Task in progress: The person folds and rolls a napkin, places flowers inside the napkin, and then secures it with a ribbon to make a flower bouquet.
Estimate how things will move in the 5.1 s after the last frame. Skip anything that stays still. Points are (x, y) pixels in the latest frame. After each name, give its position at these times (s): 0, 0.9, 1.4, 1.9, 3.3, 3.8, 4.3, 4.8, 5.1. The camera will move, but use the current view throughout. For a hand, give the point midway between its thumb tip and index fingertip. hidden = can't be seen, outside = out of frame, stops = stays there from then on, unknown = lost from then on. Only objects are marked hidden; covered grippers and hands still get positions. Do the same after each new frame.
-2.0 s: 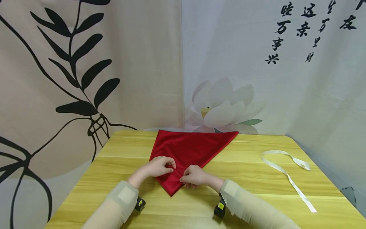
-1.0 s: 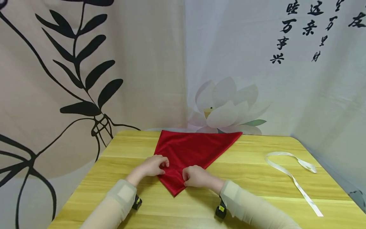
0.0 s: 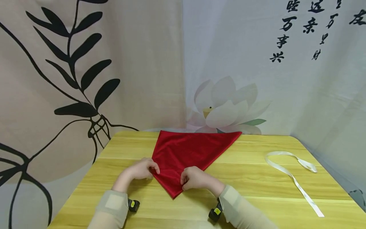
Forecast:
left hand: (151, 175) (155, 176) (156, 173) (157, 169) (157, 167) (157, 167) (159, 162) (163, 159) (165, 158)
right hand: (180, 186) (179, 189) (178, 193) (174, 195) (181, 183) (183, 182) (185, 179) stops

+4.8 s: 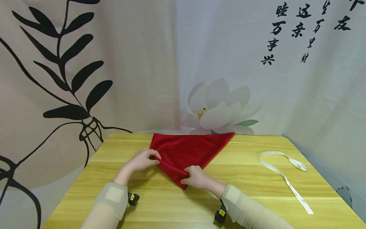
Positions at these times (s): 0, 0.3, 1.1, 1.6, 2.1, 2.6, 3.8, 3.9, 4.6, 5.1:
left hand: (157, 161) (159, 160) (165, 157) (168, 157) (169, 158) (169, 158) (164, 156) (162, 155) (151, 154) (161, 165)
right hand: (179, 181) (180, 181) (188, 176) (190, 178) (189, 178) (183, 179) (181, 185) stops

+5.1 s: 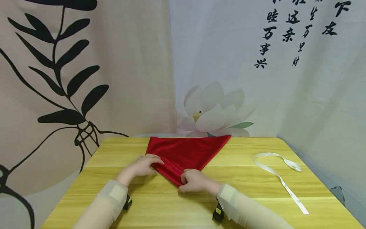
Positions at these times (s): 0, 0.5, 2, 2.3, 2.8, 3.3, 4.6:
left hand: (158, 168) (162, 167) (163, 166) (165, 166) stops
right hand: (180, 187) (176, 185) (179, 186) (181, 187) (182, 186) (186, 182) (187, 179)

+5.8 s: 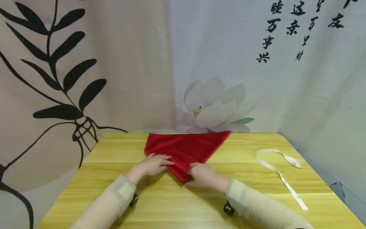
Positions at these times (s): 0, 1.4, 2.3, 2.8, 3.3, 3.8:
red cloth napkin: (182, 151) (186, 151) (189, 154) stops
left hand: (168, 165) (159, 158) (165, 154) (169, 153) (171, 154) (174, 152)
right hand: (186, 183) (194, 176) (193, 176) (197, 175) (197, 172) (198, 170)

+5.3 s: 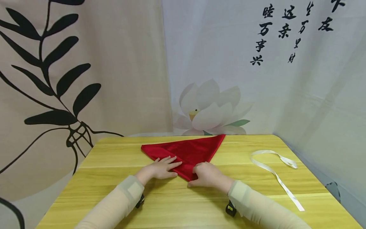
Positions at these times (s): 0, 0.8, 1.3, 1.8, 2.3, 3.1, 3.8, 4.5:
left hand: (176, 168) (177, 169) (175, 167) (174, 167) (174, 171) (168, 168) (158, 161) (165, 152)
right hand: (189, 182) (192, 179) (193, 179) (194, 179) (193, 181) (196, 178) (199, 173) (200, 168)

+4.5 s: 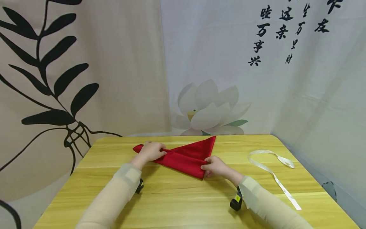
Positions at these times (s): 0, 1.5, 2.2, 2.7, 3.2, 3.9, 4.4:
left hand: (163, 152) (161, 151) (156, 153) (162, 158) (171, 165) (176, 167) (181, 167)
right hand: (198, 167) (199, 166) (200, 169) (201, 171) stops

